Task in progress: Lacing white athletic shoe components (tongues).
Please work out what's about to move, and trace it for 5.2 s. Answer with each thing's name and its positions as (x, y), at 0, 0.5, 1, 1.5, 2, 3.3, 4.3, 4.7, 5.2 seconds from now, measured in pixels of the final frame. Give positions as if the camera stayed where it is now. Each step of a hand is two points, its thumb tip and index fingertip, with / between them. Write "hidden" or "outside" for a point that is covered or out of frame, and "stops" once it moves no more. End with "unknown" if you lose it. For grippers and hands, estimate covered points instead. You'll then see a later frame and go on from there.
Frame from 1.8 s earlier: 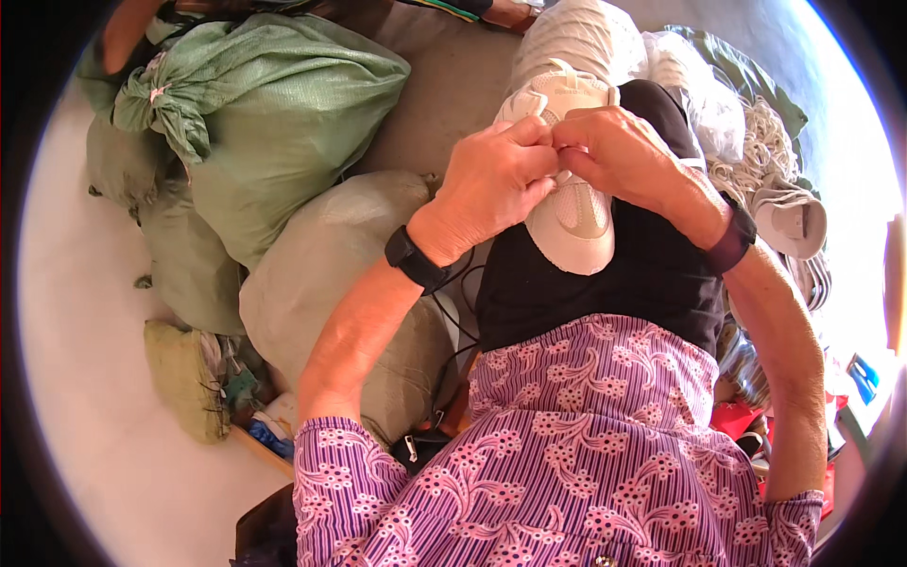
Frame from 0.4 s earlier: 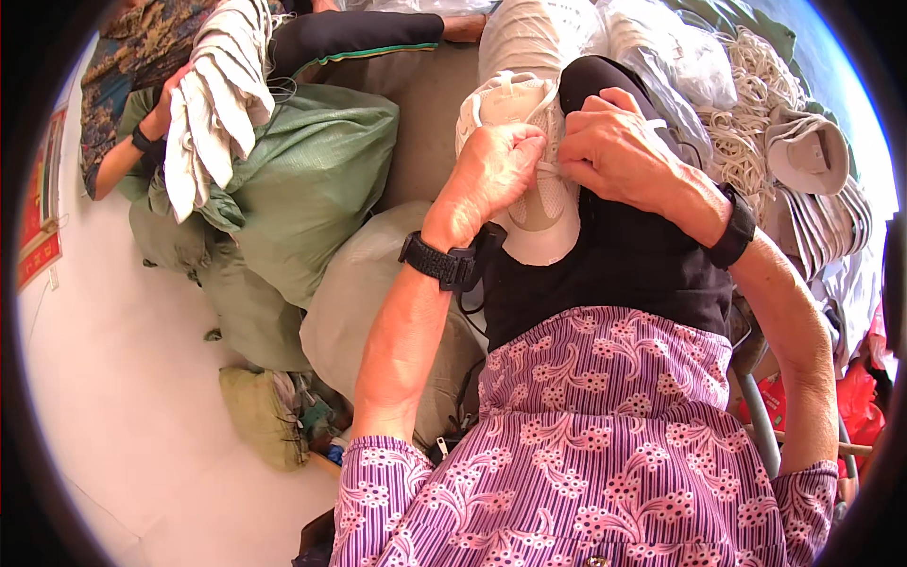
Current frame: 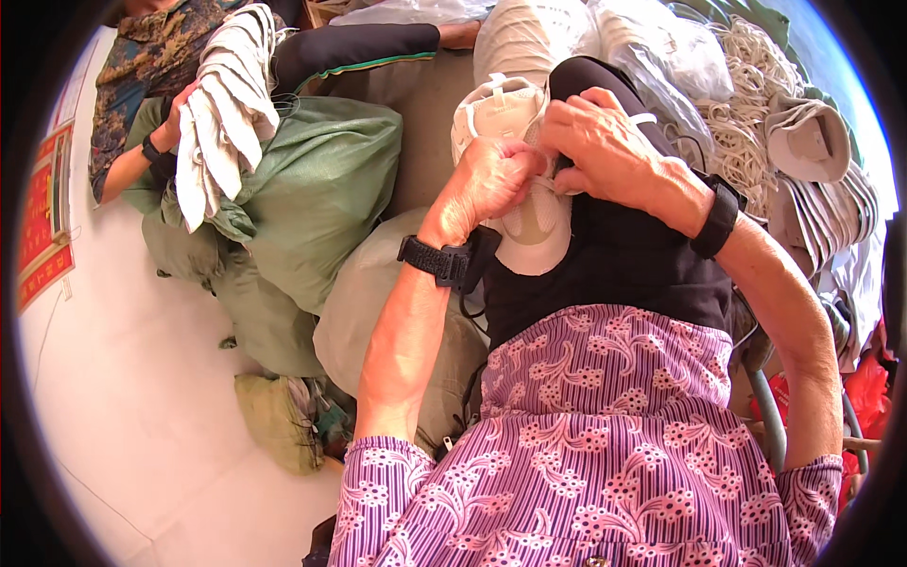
white flat shoelace: (546, 179) (541, 168) (548, 163) (550, 153) (552, 173) (543, 162) (535, 174) stops
left hand: (540, 159)/(544, 174) (544, 147)/(545, 165) (537, 164)/(528, 171) (538, 147)/(532, 147) (522, 123)/(520, 124) (511, 114)/(500, 92) (471, 86)/(492, 78) stops
right hand: (562, 182)/(555, 162) (553, 177)/(542, 152) (558, 177)/(555, 156) (561, 168)/(552, 155) (543, 146)/(551, 142) (488, 51)/(487, 72) (489, 59)/(487, 75) (495, 54)/(484, 77) (500, 58)/(484, 71)

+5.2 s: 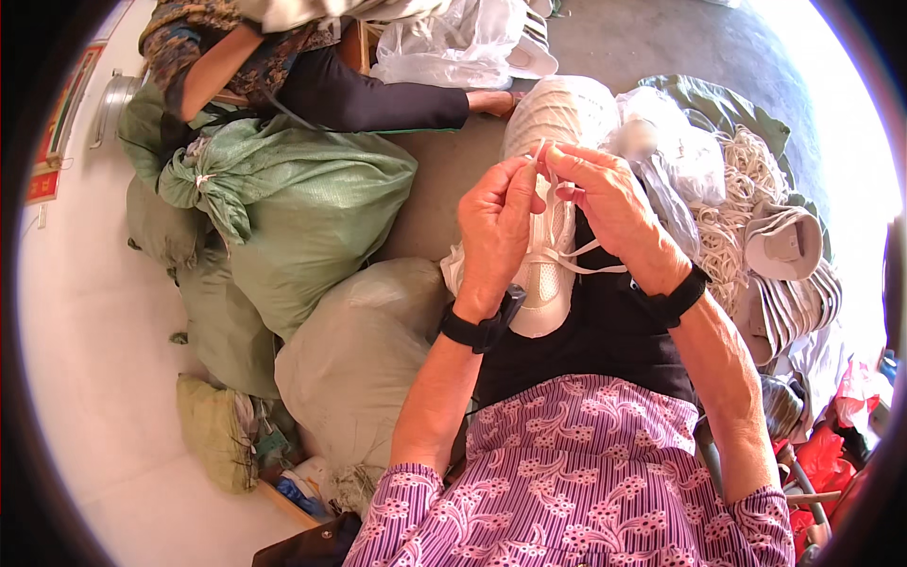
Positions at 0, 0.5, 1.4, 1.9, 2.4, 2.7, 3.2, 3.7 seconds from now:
white flat shoelace: (563, 255) (559, 254) (555, 242) (554, 235) (550, 248) (553, 244) (565, 238) (568, 218)
left hand: (530, 168)/(539, 162) (541, 174)/(545, 175) (552, 287)/(485, 228) (516, 256)/(518, 245) (503, 251)/(506, 241) (506, 258)/(511, 242) (553, 252)/(551, 244) (552, 250)/(547, 250)

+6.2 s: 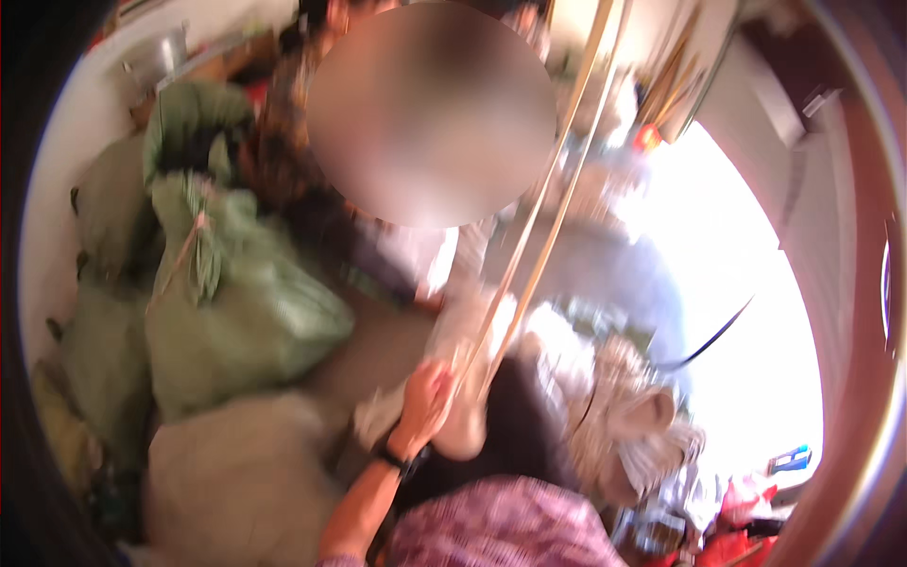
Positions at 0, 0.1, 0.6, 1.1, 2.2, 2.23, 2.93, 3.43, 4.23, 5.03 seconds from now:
white athletic shoe upper: (461, 401) (460, 392) (460, 393) (460, 393) (470, 386) (470, 385) (468, 386) stops
white flat shoelace: (517, 283) (557, 162) (603, 221) (458, 386) (437, 404) (440, 400) (500, 394) (449, 400) (450, 397) (458, 399)
left hand: (456, 373)/(450, 379) (460, 335)/(466, 339) (510, 296)/(524, 315) (233, 310)/(233, 316) (325, 358)/(329, 367) (350, 361)/(353, 371) (433, 379)/(428, 392) (435, 384)/(430, 391) (432, 387)/(430, 400) (438, 390)/(435, 403)

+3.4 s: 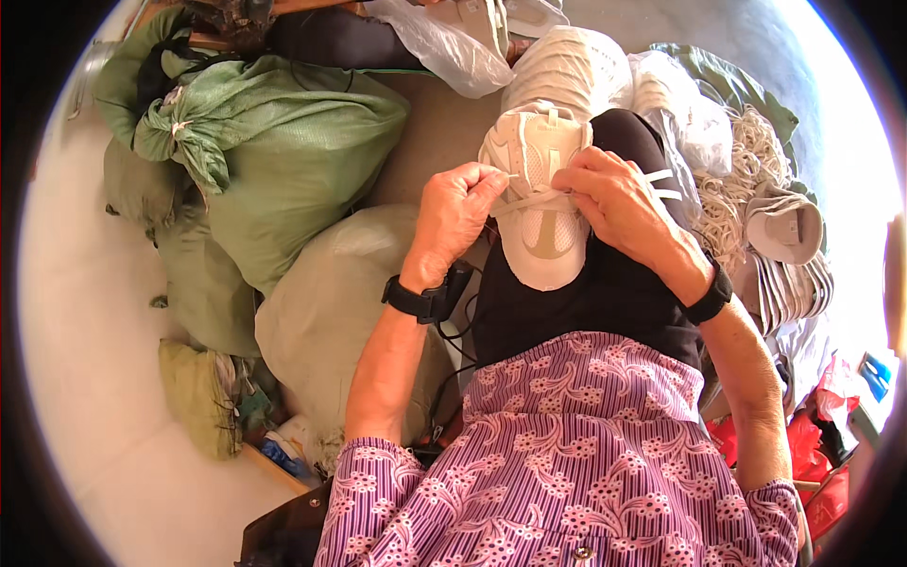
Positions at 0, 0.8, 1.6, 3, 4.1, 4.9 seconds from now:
white athletic shoe upper: (539, 196) (542, 193) (551, 194) (504, 241) (535, 198) (537, 200)
white flat shoelace: (530, 201) (532, 195) (546, 196) (556, 265) (574, 213) (498, 191)
left hand: (504, 180)/(502, 188) (504, 183)/(506, 202) (513, 186)/(512, 205) (427, 193)/(439, 203) (460, 146)/(470, 154) (429, 148)/(433, 143)
right hand: (580, 193)/(564, 183) (556, 173)/(549, 169) (592, 163)/(588, 153) (613, 169)/(622, 137) (679, 141)/(674, 132) (575, 178)/(581, 172)

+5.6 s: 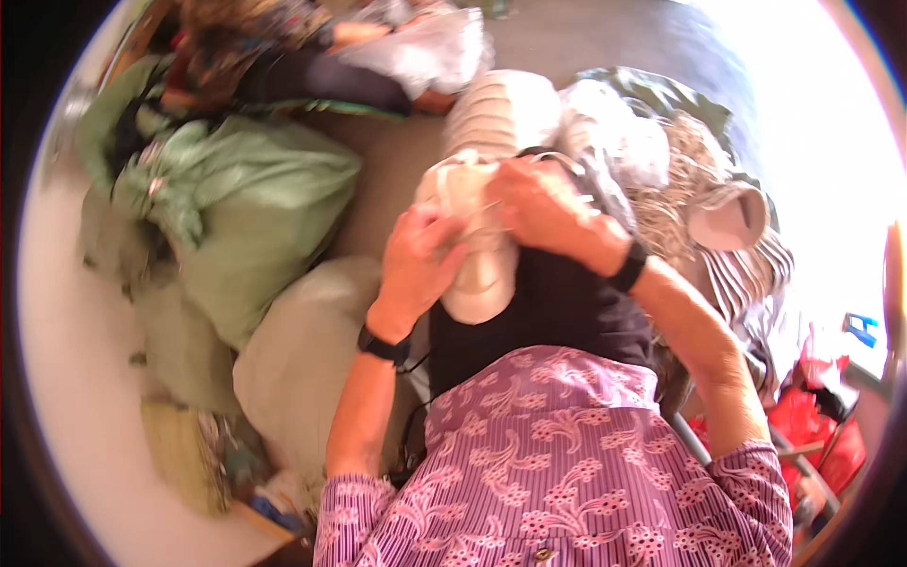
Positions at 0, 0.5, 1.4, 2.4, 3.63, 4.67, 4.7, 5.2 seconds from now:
white flat shoelace: (479, 227) (494, 229) (498, 222) (505, 208) (497, 195) (527, 214) (529, 214) (581, 200)
left hand: (462, 247)/(463, 230) (446, 242)/(436, 241) (465, 227)/(467, 208) (498, 224)/(501, 227) (486, 208)/(490, 216) (490, 237)/(488, 237) (491, 238)/(490, 240) (508, 244)/(503, 237)
right hand: (507, 209)/(503, 205) (548, 178)/(547, 177) (572, 147)/(569, 141) (508, 243)/(511, 238) (501, 219)/(516, 218) (567, 151)/(565, 162) (579, 153)/(575, 159) (829, 122)/(828, 118)

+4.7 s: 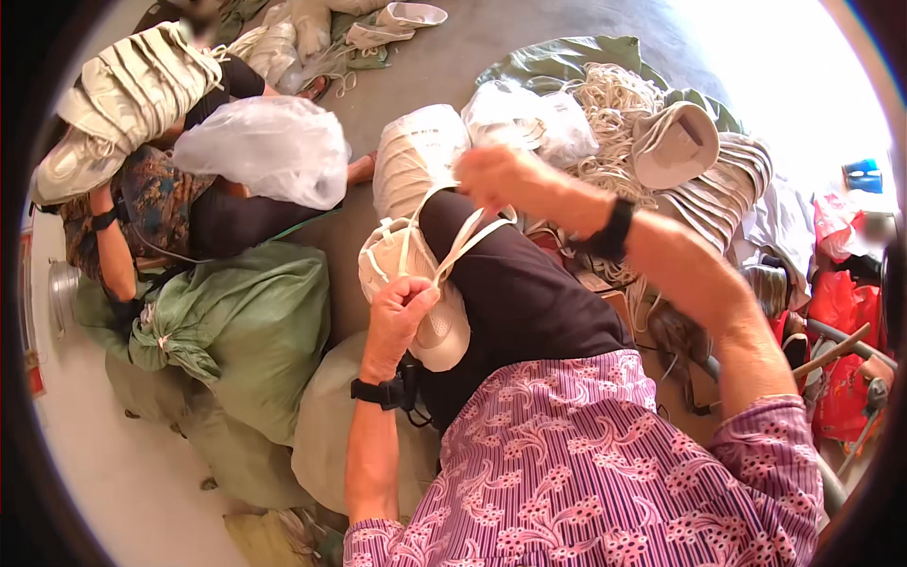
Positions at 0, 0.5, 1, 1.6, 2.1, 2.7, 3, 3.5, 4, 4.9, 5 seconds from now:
white flat shoelace: (449, 258) (496, 220) (438, 283) (423, 283) (465, 216) (484, 245) (481, 237) (478, 245) (400, 293) (396, 326) (399, 305)
left hand: (431, 291)/(432, 292) (448, 289)/(443, 284) (395, 250)/(385, 249) (387, 254)/(386, 247) (397, 245)/(397, 240) (443, 269)/(427, 262) (436, 242)/(416, 229) (411, 227)/(415, 229) (203, 388)/(201, 389) (288, 354)/(298, 349) (322, 320)/(333, 322)
right hand: (464, 184)/(466, 190) outside (459, 262)/(458, 252) (422, 244)/(412, 233) (425, 284)/(426, 280) (693, 107)/(670, 84) (742, 91)/(731, 77) (812, 118)/(805, 109) (559, 172)/(553, 171) (458, 279)/(467, 275) (450, 278)/(458, 276)

